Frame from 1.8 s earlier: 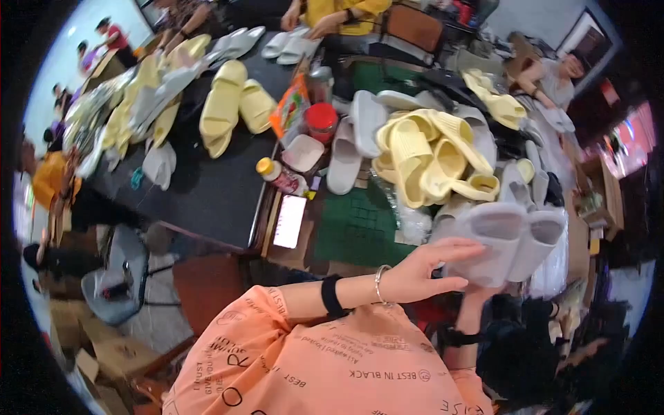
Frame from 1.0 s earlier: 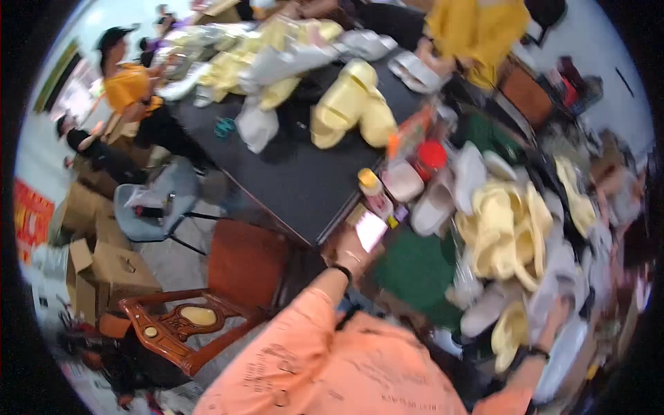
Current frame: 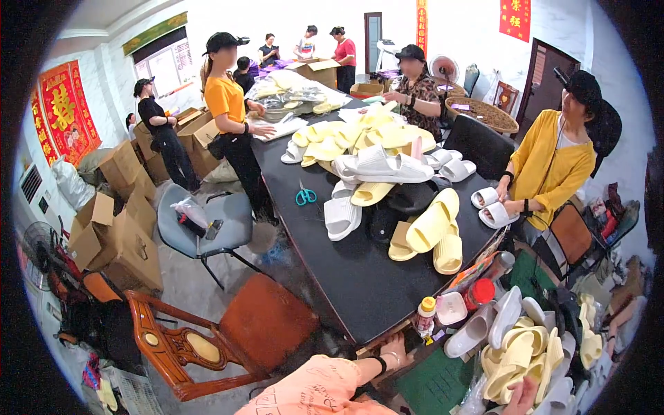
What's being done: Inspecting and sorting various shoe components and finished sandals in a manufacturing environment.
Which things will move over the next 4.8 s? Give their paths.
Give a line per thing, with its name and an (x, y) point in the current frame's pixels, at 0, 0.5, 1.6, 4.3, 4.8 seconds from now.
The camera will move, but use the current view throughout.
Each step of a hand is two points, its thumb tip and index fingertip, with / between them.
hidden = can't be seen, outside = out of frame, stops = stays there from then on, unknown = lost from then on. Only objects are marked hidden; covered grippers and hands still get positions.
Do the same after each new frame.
yellow ribbed slide: (428, 226) (428, 226) (428, 226) (426, 381) (430, 378)
yellow ribbed slide: (445, 204) (445, 204) (445, 204) (446, 405) (450, 399)
left hand: (412, 352)/(399, 332) (412, 358)/(412, 353) (397, 239)/(394, 232) (447, 370)/(453, 365) (399, 403)/(416, 395)

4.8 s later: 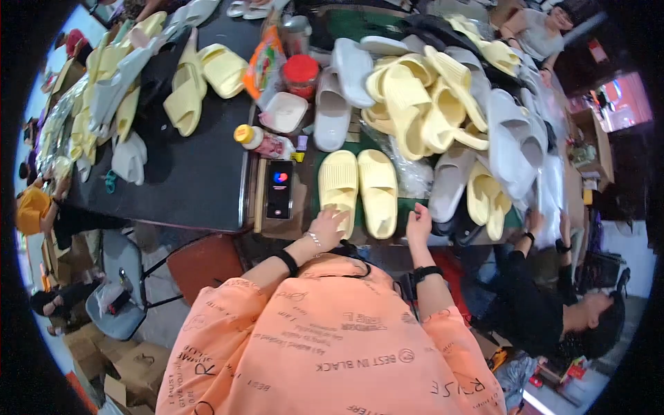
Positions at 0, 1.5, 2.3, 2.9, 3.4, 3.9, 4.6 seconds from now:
yellow ribbed slide: (338, 189) (342, 190) (350, 204) stops
left hand: (341, 234)/(347, 212) (348, 239)/(351, 221) (360, 198)/(367, 206) (321, 154)/(324, 149) (335, 171)/(332, 171) (341, 158)/(338, 159) (346, 156)/(343, 158)
right hand: (413, 213)/(418, 206) (425, 297)/(424, 298) (367, 215)/(360, 217) (360, 221)/(356, 223) (329, 196)/(324, 195) (357, 229)/(357, 225) (371, 235)/(372, 235)

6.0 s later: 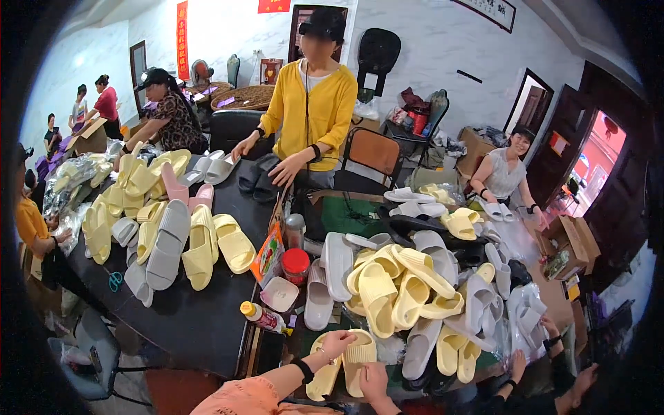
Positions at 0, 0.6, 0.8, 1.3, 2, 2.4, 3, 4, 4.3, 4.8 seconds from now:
thin tag string: hidden (350, 353) (357, 357) (365, 354) (351, 353) (350, 351) (350, 360) stops
left hand: (356, 338)/(354, 339) (346, 352)/(348, 352) (351, 353)/(355, 351) (360, 350)/(367, 350) (343, 349)/(349, 348) (342, 349)/(347, 347) (345, 357)/(349, 356) (344, 363)/(349, 362) (343, 364)/(347, 363) (339, 362)/(344, 360)
right hand: (362, 368)/(363, 364) (352, 361)/(353, 358) (359, 365)/(360, 363) (369, 360)/(369, 359) (358, 362)/(357, 362) (354, 359)/(354, 359) (354, 362)/(353, 362) (352, 366)/(352, 367) (350, 369)/(350, 368) (347, 365)/(346, 365)

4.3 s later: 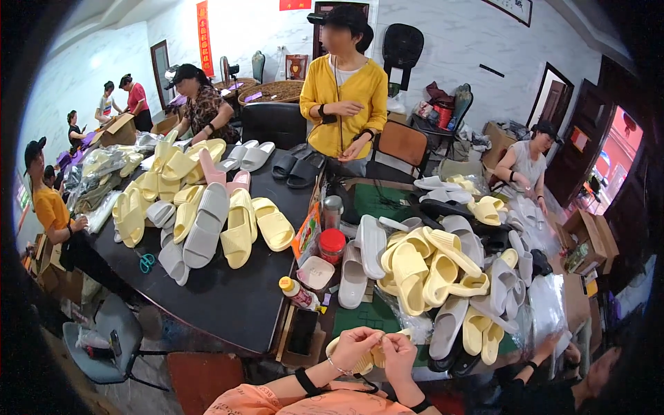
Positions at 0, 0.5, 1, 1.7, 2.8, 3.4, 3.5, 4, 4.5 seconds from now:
left hand: (378, 335)/(382, 334) (374, 332)/(378, 331) (381, 330)/(384, 326) (379, 332)/(382, 329) (375, 334)/(377, 333) (378, 326)/(380, 325) (377, 326)/(379, 325) (371, 324)/(373, 325) (369, 325)/(371, 326)
right hand: (385, 339)/(384, 339) (381, 336)/(380, 336) (389, 331)/(385, 331) (385, 334)/(383, 333) (381, 335)/(382, 338) (381, 332)/(380, 329) (381, 331)/(380, 329) (377, 328)/(377, 327) (375, 329)/(375, 329)

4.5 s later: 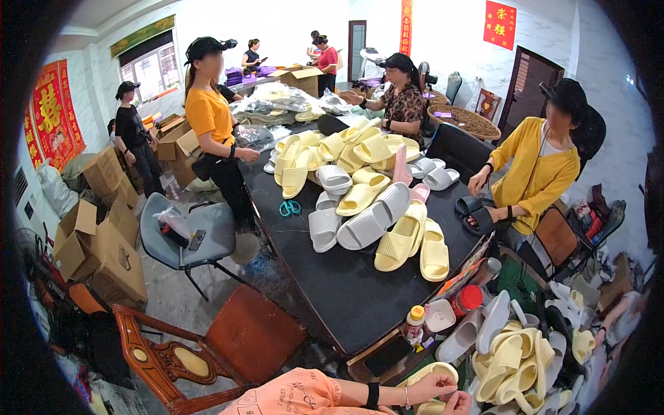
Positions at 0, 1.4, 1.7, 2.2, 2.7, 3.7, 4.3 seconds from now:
right hand: (458, 394)/(456, 394) (455, 393)/(454, 394) (456, 396)/(454, 396) (464, 402)/(459, 403) (463, 406)/(457, 402) (459, 394)/(456, 394) (457, 396)/(455, 396)

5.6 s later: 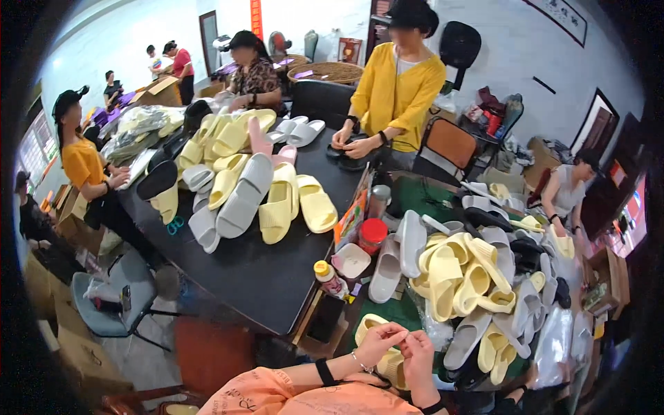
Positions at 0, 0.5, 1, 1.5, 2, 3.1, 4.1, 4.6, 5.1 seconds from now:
yellow ribbed slide: (370, 330) (370, 330) (370, 330) (401, 343) (417, 329) (518, 291) hidden hidden hidden
yellow ribbed slide: (393, 367) (393, 367) (401, 355) (438, 349) (411, 366) (530, 289) hidden hidden hidden
pair of gray ribbed slides: (245, 195) (245, 195) (245, 195) (245, 195) (245, 195) (245, 195) (238, 199) (264, 195) (372, 268)
left hand: (402, 335)/(406, 334) (398, 322)/(401, 320) (405, 306)/(405, 306) (448, 336)/(450, 340) (452, 344)/(448, 345) (357, 337)/(360, 335) (231, 230)/(229, 232) (241, 245)/(256, 238) (295, 290)/(306, 288)
right hand: (408, 335)/(407, 337) (404, 326)/(403, 326) (414, 348)/(422, 339) (397, 347)/(398, 340) (398, 324)/(395, 317) (521, 296)/(523, 292) (410, 302)/(406, 312) (312, 263)/(324, 237) (409, 281)/(401, 267)

